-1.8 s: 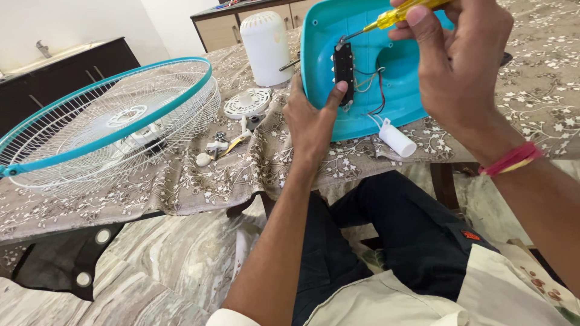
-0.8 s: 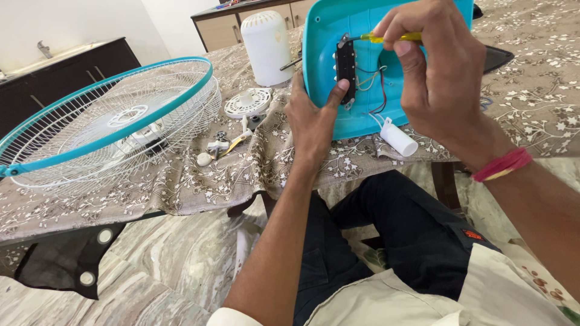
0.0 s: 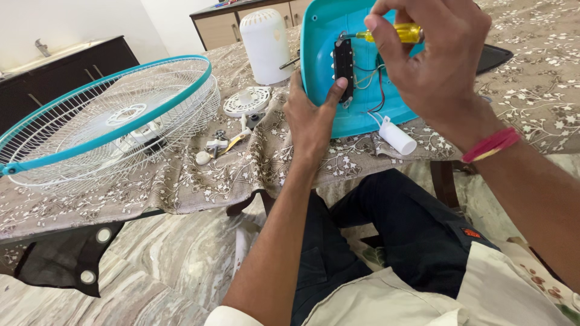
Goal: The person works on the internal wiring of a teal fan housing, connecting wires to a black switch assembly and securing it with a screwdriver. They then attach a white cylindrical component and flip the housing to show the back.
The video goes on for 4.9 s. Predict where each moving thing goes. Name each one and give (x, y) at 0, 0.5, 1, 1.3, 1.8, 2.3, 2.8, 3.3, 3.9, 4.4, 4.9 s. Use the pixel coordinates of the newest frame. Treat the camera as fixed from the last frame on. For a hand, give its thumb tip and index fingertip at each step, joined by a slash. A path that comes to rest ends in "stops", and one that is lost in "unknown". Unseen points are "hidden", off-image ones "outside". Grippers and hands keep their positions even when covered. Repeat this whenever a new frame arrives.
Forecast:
yellow screwdriver: (395, 34) (384, 31) (370, 11) (371, 18) (360, 19) (344, 22) (360, 27) (377, 33) (371, 20) (357, 27) (356, 31)
teal fan housing: (382, 59) (384, 57) (384, 52) (380, 55) (374, 53) (373, 50) (382, 46) (393, 46) stops
black switch assembly: (343, 68) (343, 61) (340, 65) (338, 67) (335, 63) (334, 59) (342, 55) (351, 56) stops
left hand: (347, 78)/(320, 74) (347, 71)/(304, 64) (355, 22)/outside (337, 37)/outside (330, 36)/(335, 19) (325, 36)/(319, 9) (338, 69)/(314, 50) (354, 83)/(317, 57) stops
right hand: (376, 25)/(384, 23) (380, 35)/(376, 28) (364, 17)/(369, 11) (377, 18)/(367, 9) (384, 16)/(377, 10) (357, 21)/(356, 22) (361, 36)/(348, 25) (348, 35)/(380, 20) (362, 20)/(362, 4) (357, 27)/(353, 12) (360, 39)/(346, 13)

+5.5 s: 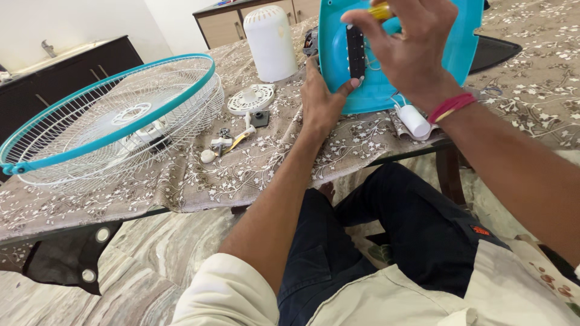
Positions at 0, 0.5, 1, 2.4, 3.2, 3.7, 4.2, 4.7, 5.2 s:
yellow screwdriver: (380, 13) (366, 25) (369, 21) (380, 64) (382, 75) (385, 74) (400, 63) (403, 63) (407, 71)
left hand: (361, 81)/(325, 57) (359, 83)/(323, 59) (359, 82)/(324, 58) (344, 76)/(325, 56) (349, 75)/(326, 55) (349, 77)/(329, 57) (212, 95)/(215, 92) (212, 122)/(219, 125) (320, 72)/(319, 71)
right hand: (351, 16)/(365, 3) (370, 23)/(360, 18) (367, 24)/(363, 11) (362, 95)/(356, 64) (364, 90)/(357, 81) (364, 92)/(361, 80) (374, 68)/(378, 64) (380, 68)/(378, 61) (367, 82)/(374, 66)

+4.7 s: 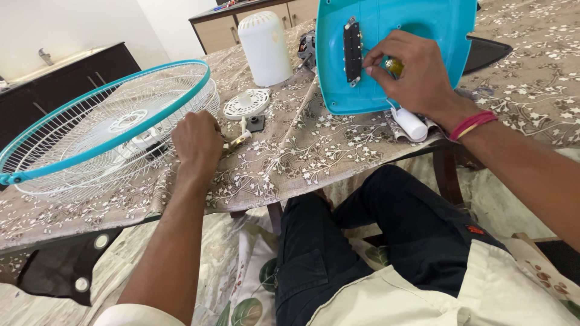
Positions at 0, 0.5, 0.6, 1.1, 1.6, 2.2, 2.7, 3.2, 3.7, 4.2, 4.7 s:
yellow screwdriver: (393, 66) (397, 74) (396, 74) (395, 70) (386, 74) (368, 80) (366, 83) (371, 83) (384, 69) (386, 73) (373, 79)
small metal screw: hidden (317, 72) (349, 73) (355, 76) (352, 84) hidden hidden hidden hidden hidden hidden
left hand: (206, 128)/(214, 131) (311, 76)/(311, 76) (341, 74)/(341, 74) (345, 70)/(345, 70) (344, 79)/(318, 59) (338, 89)/(320, 63) (343, 92)/(322, 64) (355, 86)/(322, 65) (358, 91)/(325, 65) (346, 85)/(323, 65) (340, 92)/(323, 66)
right hand: (370, 71)/(369, 65) (358, 85)/(364, 69) (355, 84)/(361, 71) (359, 77)/(365, 68) (358, 85)/(360, 79) (351, 88)/(361, 81) (347, 85)/(365, 82) (349, 86)/(361, 77) (350, 81)/(366, 75) (358, 89)/(357, 75) (352, 87)/(360, 78)

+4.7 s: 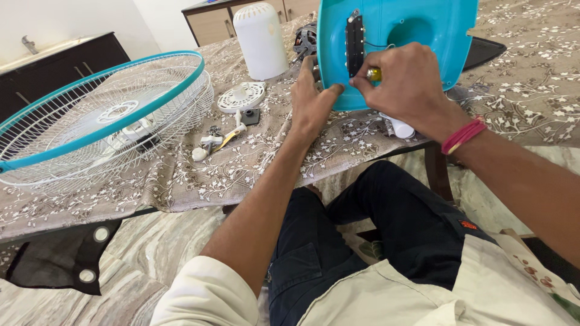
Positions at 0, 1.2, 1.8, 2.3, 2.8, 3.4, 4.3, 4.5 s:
yellow screwdriver: (373, 74) (373, 79) (370, 77) (367, 84) (407, 59) (412, 83) (386, 101) (385, 99)
left hand: (339, 87)/(322, 60) (342, 90)/(322, 59) (341, 90)/(322, 60) (340, 92)/(321, 61) (348, 84)/(322, 58) (353, 82)/(324, 60) stops
right hand: (352, 82)/(360, 73) (349, 90)/(371, 83) (354, 85)/(365, 78) (354, 85)/(359, 78) (412, 2)/(393, 48) (393, 83)/(393, 75) (364, 91)/(374, 85) (356, 98)/(370, 94)

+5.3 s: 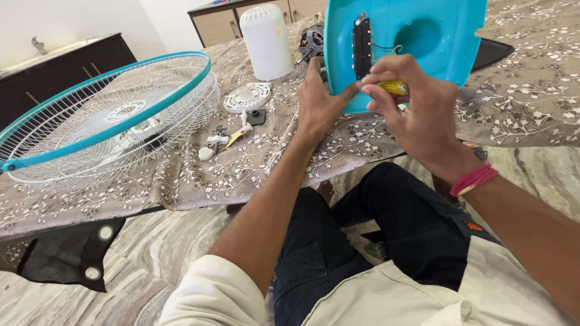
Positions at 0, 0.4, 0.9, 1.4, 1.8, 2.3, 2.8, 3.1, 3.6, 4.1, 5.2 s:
yellow screwdriver: (390, 87) (386, 87) (387, 91) (387, 95) (396, 95) (380, 85) (366, 93) (369, 87) (382, 96) (385, 106) (428, 75)
left hand: (360, 85)/(329, 63) (359, 83)/(329, 62) (357, 81)/(330, 62) (368, 88)/(331, 60) (379, 90)/(322, 26) (370, 92)/(361, 59) (362, 91)/(360, 73) (356, 88)/(358, 73) (353, 82)/(329, 44) (360, 90)/(327, 65) (323, 77)/(305, 72)
right hand: (364, 84)/(374, 64) (373, 91)/(375, 72) (388, 106)/(370, 87) (361, 101)/(395, 92) (365, 85)/(399, 96) (367, 87)/(366, 68) (347, 105)/(364, 83) (353, 96)/(364, 79) (375, 100)/(383, 92) (387, 103)/(371, 90) (436, 51)/(437, 57)

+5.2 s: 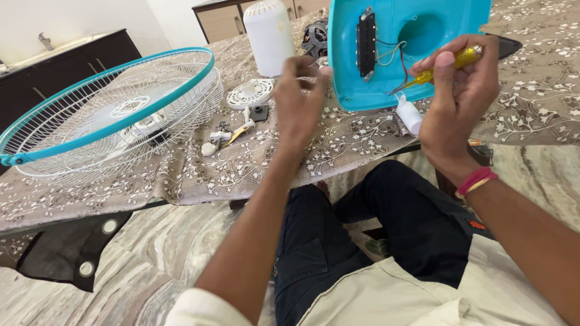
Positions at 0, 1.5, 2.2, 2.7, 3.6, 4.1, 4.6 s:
yellow screwdriver: (435, 72) (423, 76) (413, 77) (446, 74) (466, 21) (464, 26) (459, 24)
white cylindrical capacitor: (410, 117) (410, 117) (410, 117) (410, 117) (452, 20) (469, 15) (464, 11)
left hand: (328, 74)/(311, 69) (286, 74)/(284, 75) (347, 85)/(350, 88) (355, 102)/(351, 97) (401, 43)/(397, 40) (418, 20)/(411, 16) (418, 19)/(418, 15)
right hand: (443, 47)/(444, 54) (433, 49)/(426, 52) (415, 54)/(406, 52) (411, 95)/(421, 92) (437, 30)/(431, 21) (441, 28)/(433, 24) (436, 24)/(443, 12)

